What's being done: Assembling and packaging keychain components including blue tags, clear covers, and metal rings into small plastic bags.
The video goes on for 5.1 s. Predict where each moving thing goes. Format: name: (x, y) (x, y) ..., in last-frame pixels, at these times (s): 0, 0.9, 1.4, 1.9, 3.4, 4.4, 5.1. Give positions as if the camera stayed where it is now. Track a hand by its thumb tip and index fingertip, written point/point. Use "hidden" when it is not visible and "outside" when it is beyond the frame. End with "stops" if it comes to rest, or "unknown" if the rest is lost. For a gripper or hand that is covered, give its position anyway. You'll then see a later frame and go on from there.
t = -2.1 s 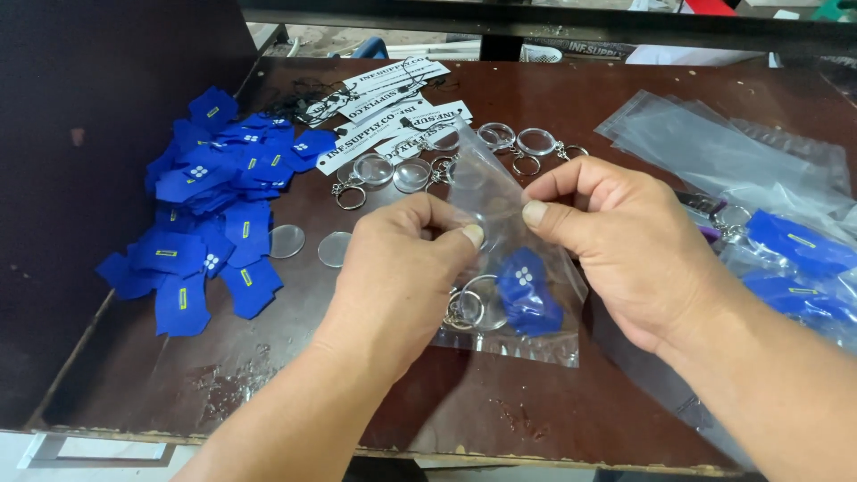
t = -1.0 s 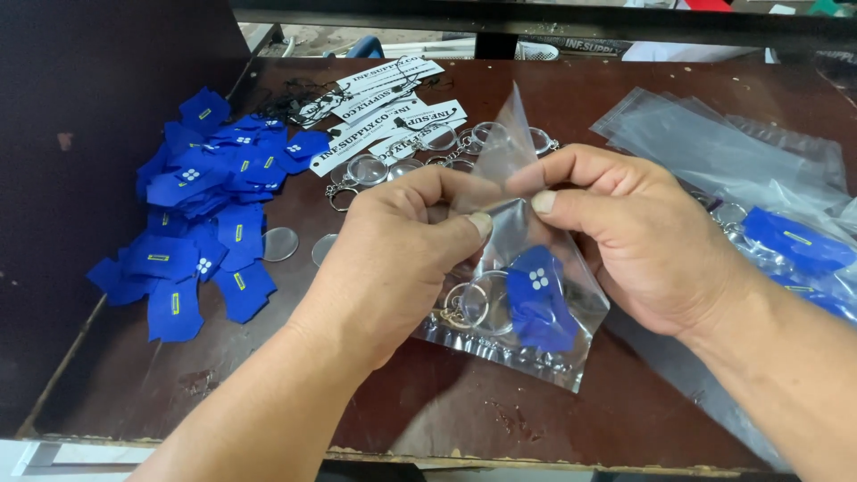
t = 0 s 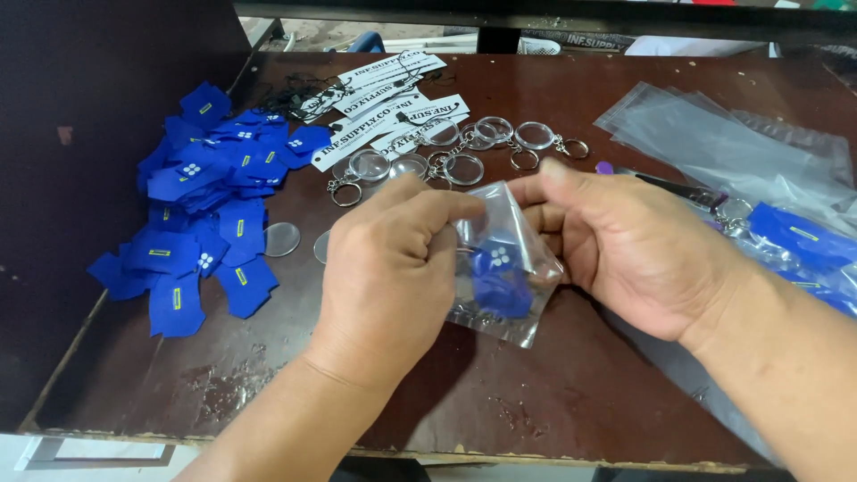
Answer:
clear plastic bag with blue tag and keyring: (503, 270) (487, 273) (516, 250) (506, 293) (519, 301) (508, 296) (507, 292)
purple and metal stapler: (666, 191) (666, 191) (666, 191) (666, 191) (666, 191) (666, 191) (609, 193)
left hand: (431, 231)/(480, 218) (462, 209)/(465, 231) (476, 190)/(482, 212) (479, 238)/(484, 245) (519, 240)/(501, 246) (477, 248)/(473, 259) (472, 246)/(467, 257)
right hand: (542, 166)/(492, 204) (504, 220)/(476, 208) (518, 195)/(508, 200) (511, 231)/(505, 241) (532, 231)/(522, 221) (544, 225)/(531, 209) (576, 204)/(566, 183)

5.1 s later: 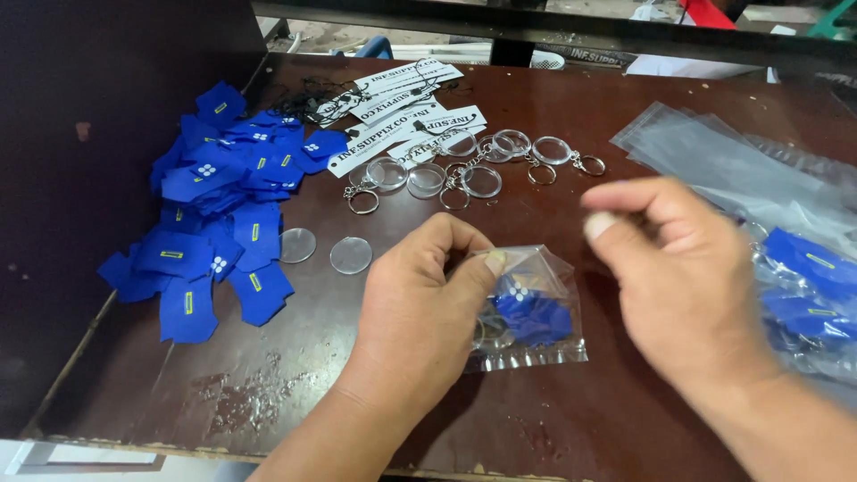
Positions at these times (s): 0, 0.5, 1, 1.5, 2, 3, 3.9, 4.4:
clear plastic bag with blue tag and keyring: (528, 311) (526, 309) (527, 309) (530, 308) (526, 305) (519, 319) (539, 321) (544, 345)
purple and metal stapler: (637, 214) (610, 210) (628, 218) (708, 180) (590, 167) (523, 185) (562, 176) (552, 193)
left hand: (493, 262)/(488, 273) (489, 263)/(488, 273) (490, 264)/(489, 275) (493, 263)/(492, 274) (490, 260)/(485, 269) (488, 264)/(485, 265) (516, 285)/(510, 284) (521, 276)/(507, 299)
right hand: (598, 223)/(587, 201) (635, 231)/(609, 194) (624, 227)/(637, 204) (680, 189)/(666, 188) (556, 133)/(575, 179) (479, 159)/(551, 224) (539, 127)/(544, 203) (530, 142)/(534, 221)

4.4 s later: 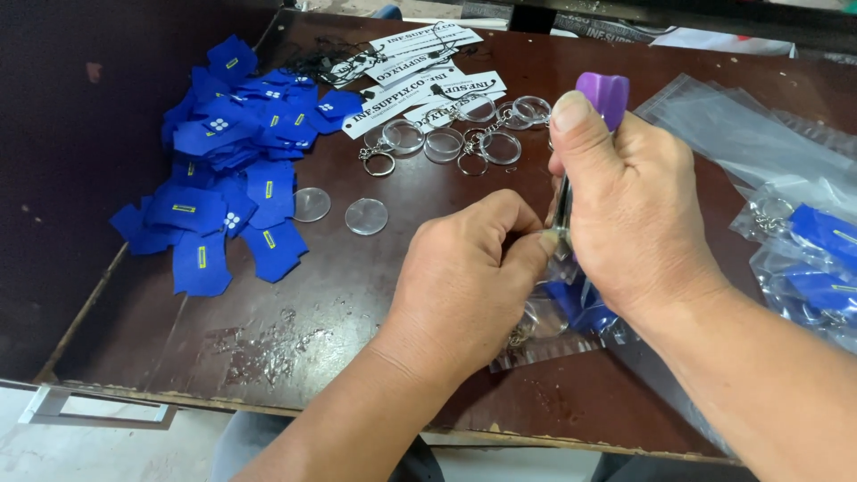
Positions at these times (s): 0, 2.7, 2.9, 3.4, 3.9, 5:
clear plastic bag with blue tag and keyring: (565, 308) (800, 203) (763, 192) (628, 236) (605, 221) (586, 210)
purple and metal stapler: (587, 147) (597, 219) (597, 219) hidden hidden (736, 95)
left hand: (544, 238)/(529, 261) (518, 227)/(536, 221) (634, 177)/(601, 163) (580, 169)/(585, 193) (573, 165)/(563, 194) (555, 162)/(551, 191)
right hand: (566, 93)/(561, 181) outside/(832, 146) (846, 145)/(809, 118) (641, 165)/(616, 149) (606, 149)/(580, 127) (768, 16)/(700, 65)

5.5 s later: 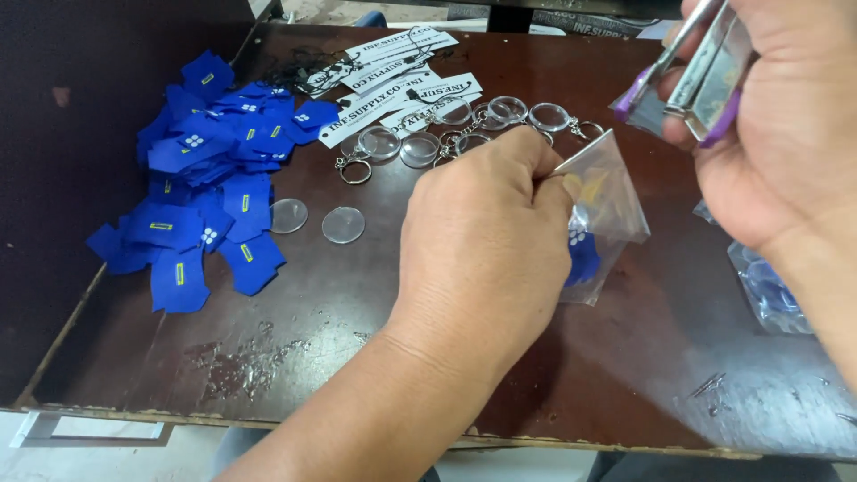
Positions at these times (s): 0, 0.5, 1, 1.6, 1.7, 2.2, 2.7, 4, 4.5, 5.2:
clear plastic bag with blue tag and keyring: (597, 217) (619, 212) (578, 186) (580, 271) (576, 273) (528, 266) (545, 266) (561, 264) (549, 277) (554, 296)
purple and metal stapler: (696, 74) (678, 94) (747, 87) (623, 181) (620, 183) (584, 176) (606, 179) (603, 125) (564, 134) (558, 153)
left hand: (555, 178)/(556, 205) (581, 169)/(575, 194) (532, 130)/(530, 166) (549, 207)/(544, 212) (551, 201)/(541, 224) (480, 217)/(488, 211) (488, 220)/(524, 211) (529, 222)/(527, 235) (526, 223)/(516, 251) (544, 246)/(507, 269)
right hand: outside/(694, 12) outside/(730, 20) (645, 79)/(657, 66) (564, 211)/(564, 187) (563, 213)/(556, 193) (520, 212)/(518, 196) (536, 208)/(530, 195) (677, 27)/(589, 93) (616, 51)/(555, 131) (561, 82)/(546, 174)

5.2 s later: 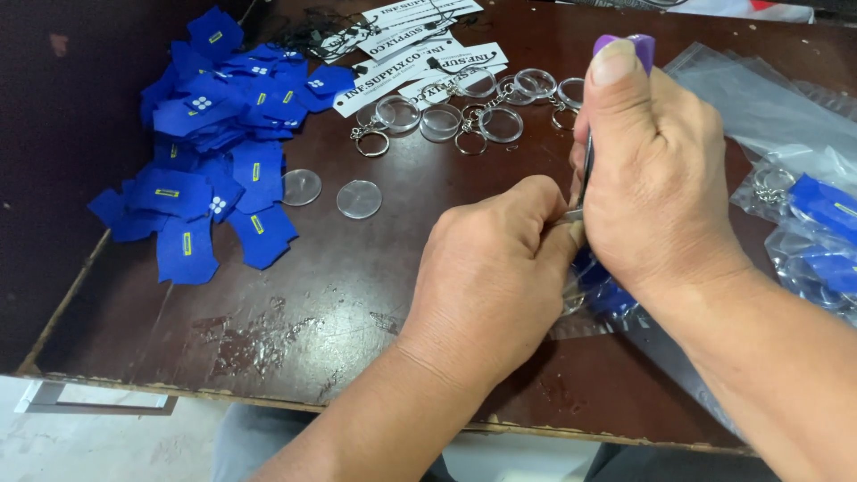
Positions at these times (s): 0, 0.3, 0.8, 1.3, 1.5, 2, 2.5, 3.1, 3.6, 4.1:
clear plastic bag with blue tag and keyring: (596, 284) (596, 267) (569, 205) (609, 222) (626, 262) (794, 199) (806, 214) stops
purple and metal stapler: (600, 127) (670, 117) (664, 188) (660, 241) stops
empty clear plastic bag: hidden hidden hidden hidden hidden hidden hidden (754, 97) (779, 97) (793, 57)
left hand: (573, 229)/(534, 253) (557, 215)/(544, 236) (524, 133)/(542, 155) (588, 148)/(584, 183) (609, 186)/(602, 215) (548, 181)/(533, 174) (541, 192)/(533, 194) (536, 194)/(533, 202) (532, 194)/(526, 207) (531, 196)/(531, 210)
right hand: (616, 43)/(583, 151) (773, 2)/(637, 90) (617, 217)/(620, 180) (633, 167)/(605, 167) (635, 210)/(617, 207) outside/(801, 210) (813, 114)/(803, 88) (781, 118)/(829, 114) (827, 114)/(831, 101) (824, 60)/(854, 72)

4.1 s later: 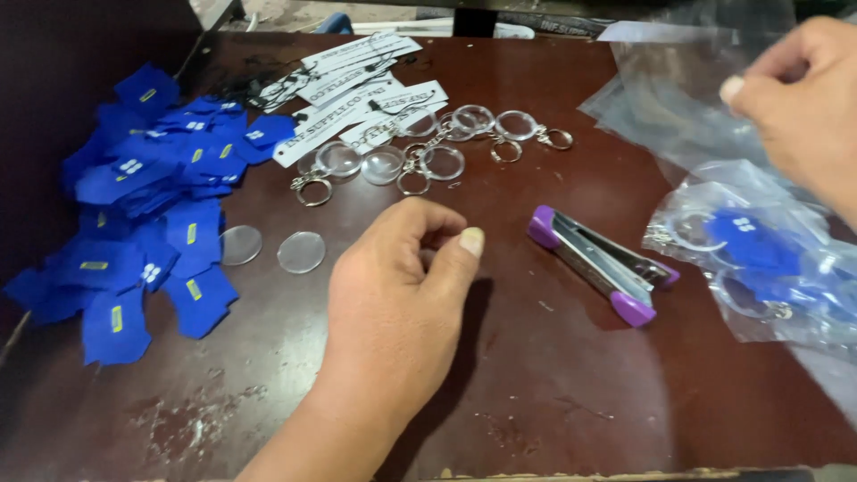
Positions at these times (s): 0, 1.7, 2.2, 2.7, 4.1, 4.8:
empty clear plastic bag: (703, 80) (489, 233) (486, 238) (489, 249) (481, 282) (499, 276)
left hand: (466, 238)/(469, 250) (452, 224)/(455, 236) (454, 230)/(458, 240) (459, 221)/(472, 241) (454, 257)/(463, 271) (466, 249)/(479, 247)
right hand: (730, 82)/(756, 92) (734, 71)/(737, 37) unknown

